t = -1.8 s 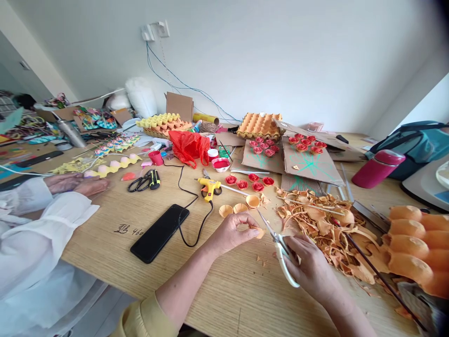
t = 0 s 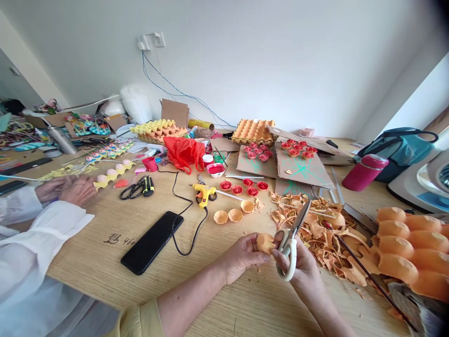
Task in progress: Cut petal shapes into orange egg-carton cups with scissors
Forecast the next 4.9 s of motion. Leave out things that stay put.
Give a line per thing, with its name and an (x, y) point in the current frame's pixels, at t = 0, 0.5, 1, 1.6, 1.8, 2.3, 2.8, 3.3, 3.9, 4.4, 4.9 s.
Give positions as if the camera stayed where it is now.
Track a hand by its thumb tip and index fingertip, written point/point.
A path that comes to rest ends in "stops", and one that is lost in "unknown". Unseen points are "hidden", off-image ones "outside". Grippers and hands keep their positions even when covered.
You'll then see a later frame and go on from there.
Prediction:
white-handled scissors: (290, 240) (289, 241) (273, 246) (270, 250) (270, 250) (269, 251) (270, 253) stops
orange egg-carton cup: (265, 243) (264, 239) (251, 223) (250, 224) (250, 224) (251, 225) (253, 229) (253, 229) (251, 227) (249, 224) (248, 222)
left hand: (275, 261)/(274, 244) (269, 250)/(270, 243) (253, 232)/(248, 233) (255, 233)/(251, 234) (256, 234)/(252, 233) (259, 236)/(256, 234) (261, 241)/(258, 242) (262, 241)/(261, 239) (261, 241)/(259, 238) (257, 236)/(254, 233) (253, 230)/(250, 229)
right hand: (273, 249)/(275, 246) (271, 251)/(274, 243) (265, 255)/(273, 264) (262, 262)/(268, 268) (262, 261)/(268, 267) (263, 262)/(268, 269) (265, 264)/(267, 269) (263, 263)/(267, 269) (265, 264)/(270, 272) stops

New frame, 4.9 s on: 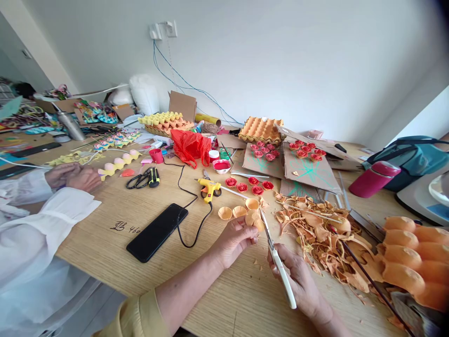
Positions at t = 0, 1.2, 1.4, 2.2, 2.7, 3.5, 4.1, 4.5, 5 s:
white-handled scissors: (274, 254) (303, 236) (301, 235) (270, 264) (283, 268) (272, 276) (285, 257) (290, 234) (283, 221)
orange egg-carton cup: (254, 220) (274, 240) (270, 233) (220, 228) hidden hidden hidden hidden (212, 224)
orange egg-carton cup: (225, 213) (225, 213) (225, 213) (225, 213) (225, 213) (225, 213) (226, 213) (244, 207) (263, 221)
left hand: (259, 229)/(255, 227) (274, 244)/(268, 247) (267, 237)/(261, 239) (214, 235)/(216, 237) (213, 233)/(218, 232) (218, 232)/(222, 231) (223, 216)/(225, 218) (243, 213)/(241, 216) (257, 221)/(256, 221)
right hand: (269, 262)/(274, 272) (283, 245)/(283, 236) (282, 245)/(283, 237) (271, 271)/(280, 280) (285, 275)/(295, 283) (275, 285)/(285, 292) (281, 269)/(290, 270) (282, 239)/(288, 250) (269, 233)/(270, 224)

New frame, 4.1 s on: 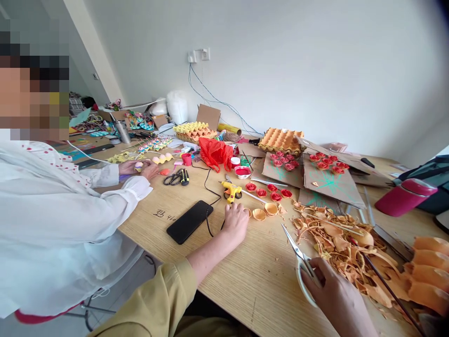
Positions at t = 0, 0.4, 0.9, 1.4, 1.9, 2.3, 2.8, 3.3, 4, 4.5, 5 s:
white-handled scissors: (302, 259) (309, 236) (302, 224) (298, 230) (306, 229) (289, 235) (287, 234) (286, 236) (286, 237) stops
orange egg-carton cup: (248, 213) (266, 207) (283, 221) (280, 237) (280, 225) (273, 219) (272, 218) (276, 225) (277, 225) (277, 223) (273, 221)
left hand: (244, 215)/(246, 217) (264, 213)/(263, 215) (278, 221)/(276, 222) (282, 228)/(282, 234) (284, 227)/(277, 227) (276, 217)/(271, 219) (277, 218)/(275, 219) (280, 224)/(279, 224) (282, 225)/(283, 226) (283, 226)/(284, 227) (280, 226)/(279, 228)
right hand: (299, 269)/(307, 273) (301, 239)/(306, 251) (289, 233)/(289, 226) (285, 245)/(287, 232) (295, 237)/(297, 234) (286, 245)/(295, 249) (288, 244)/(294, 245) (286, 246)/(290, 243) (288, 250)/(292, 248) (289, 252)/(295, 252) (288, 253)/(296, 256)

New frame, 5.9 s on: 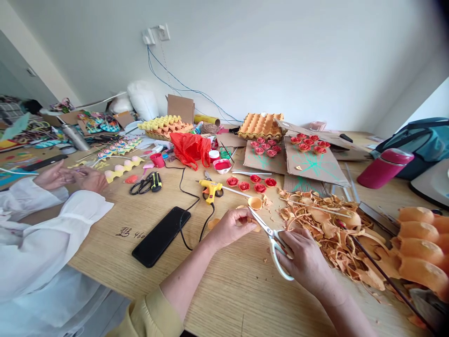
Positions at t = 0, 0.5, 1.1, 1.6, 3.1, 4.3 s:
white-handled scissors: (272, 236) (287, 229) (278, 233) (294, 224) (272, 241) (272, 242)
orange egg-carton cup: (254, 225) (263, 237) (264, 243) (269, 233) (253, 214) (256, 218)
left hand: (258, 226)/(259, 227) (264, 238)/(265, 230) (265, 243)/(269, 237) (279, 250)/(274, 228) (256, 220)/(253, 222) (264, 228)/(260, 230)
right hand: (273, 246)/(282, 254) (275, 239)/(277, 237) (270, 245)/(271, 242) (276, 236)/(279, 228) (264, 248)/(268, 252) (266, 252)/(268, 258)

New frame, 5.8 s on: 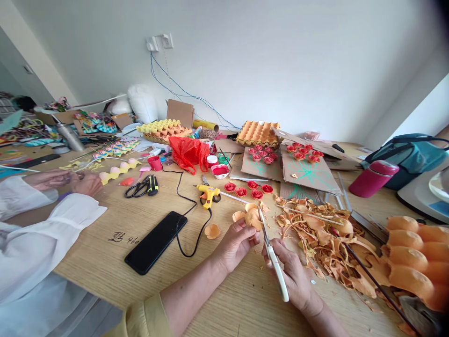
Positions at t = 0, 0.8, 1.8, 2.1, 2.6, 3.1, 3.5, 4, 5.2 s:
white-handled scissors: (269, 249) (294, 238) (280, 239) (270, 239) (270, 239) (270, 240) (271, 241) (271, 243) (270, 246)
orange egg-carton cup: (253, 219) (266, 231) (258, 229) (253, 223) (252, 224) (256, 231) (257, 232) (257, 231) (251, 229)
left hand: (258, 229)/(255, 227) (273, 245)/(271, 238) (258, 227)/(257, 225) (255, 222)/(253, 222) (258, 224)/(257, 226) (264, 231)/(265, 231) (265, 232)/(265, 235) (264, 232)/(266, 234) (256, 234)/(260, 235)
right hand: (264, 256)/(270, 268) (273, 244)/(277, 238) (274, 247)/(280, 250) (270, 250)/(278, 254) (271, 249)/(276, 251) (270, 253)/(275, 250) (273, 256)/(273, 247) (272, 258)/(278, 257) (269, 258)/(278, 260)

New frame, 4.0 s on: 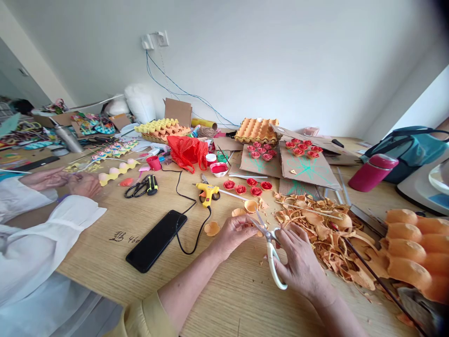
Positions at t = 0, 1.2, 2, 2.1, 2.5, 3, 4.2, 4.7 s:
white-handled scissors: (270, 239) (269, 242) (274, 235) (274, 235) (275, 235) (290, 226) (268, 242) (269, 242)
orange egg-carton cup: (255, 227) (249, 226) (261, 246) (261, 247) (262, 247) (265, 233) (249, 216) (251, 218)
left hand: (263, 228)/(264, 230) (255, 231)/(259, 231) (266, 253)/(263, 245) (265, 253)/(264, 245) (262, 245)/(265, 241) (271, 245)/(267, 223) (254, 221)/(248, 207) (259, 225)/(251, 210)
right hand: (271, 253)/(277, 253) (268, 253)/(277, 255) (266, 247)/(268, 245) (267, 250)/(267, 246) (266, 248)/(267, 244) (274, 236)/(276, 229) (262, 249)/(269, 256) (262, 252)/(267, 257)

